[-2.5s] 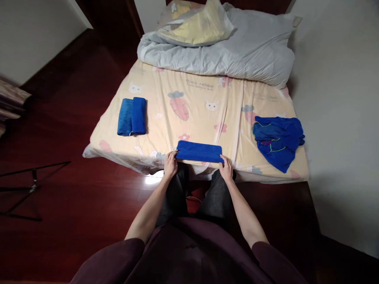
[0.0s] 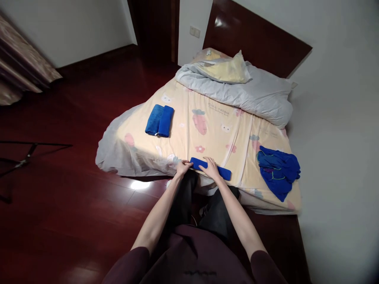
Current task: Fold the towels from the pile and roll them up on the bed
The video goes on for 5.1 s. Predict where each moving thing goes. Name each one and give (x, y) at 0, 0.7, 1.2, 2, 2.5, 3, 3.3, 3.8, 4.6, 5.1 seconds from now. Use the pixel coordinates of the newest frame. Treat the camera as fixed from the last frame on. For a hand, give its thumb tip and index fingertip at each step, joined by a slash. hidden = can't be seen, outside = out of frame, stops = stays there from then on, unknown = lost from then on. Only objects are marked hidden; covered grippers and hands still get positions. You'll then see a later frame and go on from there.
blue towel: (211, 168) (213, 161) (196, 139) (185, 124) (183, 126) (181, 126) (181, 125) (174, 124) stops
right hand: (201, 167)/(202, 158) (200, 156)/(205, 152) (186, 129)/(192, 129) (171, 114)/(178, 115) (170, 117)/(177, 116) (169, 117)/(176, 117) (170, 117)/(182, 111) (172, 128)/(186, 118) (287, 172)/(294, 172) (294, 176)/(297, 178)

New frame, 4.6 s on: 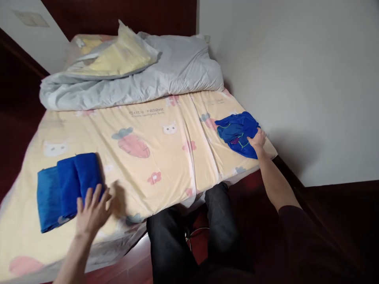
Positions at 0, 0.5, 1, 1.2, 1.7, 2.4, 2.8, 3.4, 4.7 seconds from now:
blue towel: (248, 126) (253, 129) (257, 139) (251, 154) (215, 206) (197, 231) (189, 247) (205, 257) outside
right hand: (249, 135)/(253, 131) (255, 135)/(259, 137) (251, 157)/(247, 155) (239, 189)/(234, 185) (211, 281)/(206, 263) (192, 244)/(184, 245) (188, 266)/(183, 265) outside (238, 241)/(233, 248)

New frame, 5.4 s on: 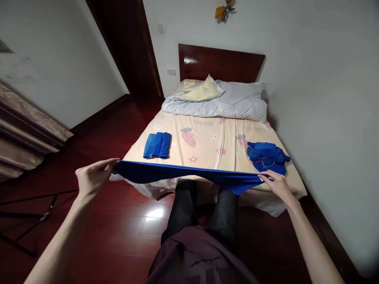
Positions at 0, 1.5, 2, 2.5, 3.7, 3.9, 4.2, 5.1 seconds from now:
blue towel: (189, 173) (207, 138) (207, 151) (208, 154) (213, 149) stops
left hand: (115, 160)/(116, 158) (164, 144)/(164, 143) (168, 164)/(171, 165) (176, 164)/(177, 165) (197, 162)/(200, 157) (197, 162)/(200, 157) (198, 162)/(200, 157) (178, 152)/(176, 149)
right hand: (260, 176)/(259, 176) (253, 153)/(251, 153) (245, 172)/(241, 173) (241, 173)/(236, 171) (222, 162)/(221, 157) (236, 164)/(234, 160) (240, 166)/(240, 161) (238, 166)/(240, 159)

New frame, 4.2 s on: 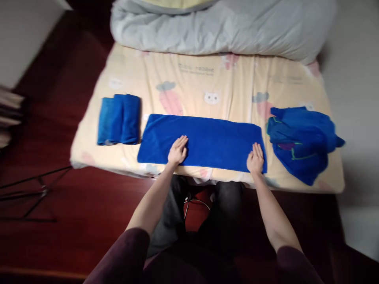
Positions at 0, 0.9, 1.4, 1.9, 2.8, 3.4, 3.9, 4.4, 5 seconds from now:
left hand: (186, 148)/(189, 139) (154, 132)/(152, 125) (152, 112)/(152, 110) (160, 124)/(156, 116) (160, 125)/(155, 115) (161, 125)/(155, 115) (159, 132)/(154, 123) (155, 157)/(149, 147) (181, 176)/(179, 166)

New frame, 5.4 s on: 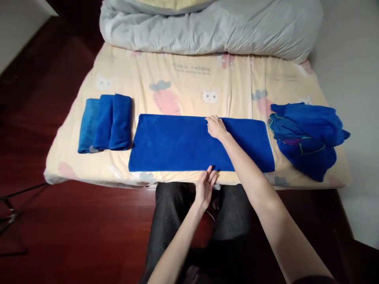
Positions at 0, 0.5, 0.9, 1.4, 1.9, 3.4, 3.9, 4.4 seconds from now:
blue towel: (201, 144) (202, 145) (204, 147) (196, 167) (163, 238) (181, 156) (187, 137) (190, 144)
left hand: (207, 171)/(209, 170) (206, 170)/(210, 166) (205, 182)/(208, 179) (165, 222)/(170, 215) unknown
right hand: (208, 125)/(204, 121) (201, 118)/(203, 118) (204, 112)/(203, 110) (210, 97)/(215, 98) unknown

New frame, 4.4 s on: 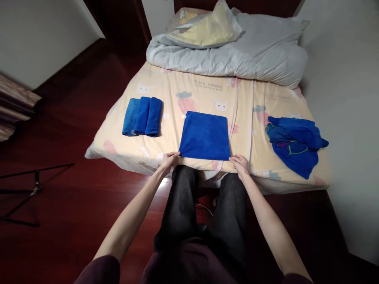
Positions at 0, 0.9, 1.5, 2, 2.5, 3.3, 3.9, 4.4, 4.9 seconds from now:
blue towel: (205, 136) (205, 143) (204, 144) (204, 144) (204, 141) stops
left hand: (183, 152)/(180, 156) (185, 155)/(177, 160) (188, 125)/(181, 124) (186, 119)/(181, 117) (189, 113)/(185, 112) (196, 135)/(194, 126) (185, 162)/(182, 152) (178, 166)/(182, 158) (179, 163)/(184, 158)
right hand: (227, 158)/(234, 158) (226, 158)/(234, 157) (221, 128)/(230, 127) (223, 124)/(230, 123) (222, 117)/(223, 116) (213, 137)/(216, 127) (224, 162)/(226, 154) (236, 170)/(235, 165) (230, 169)/(228, 161)

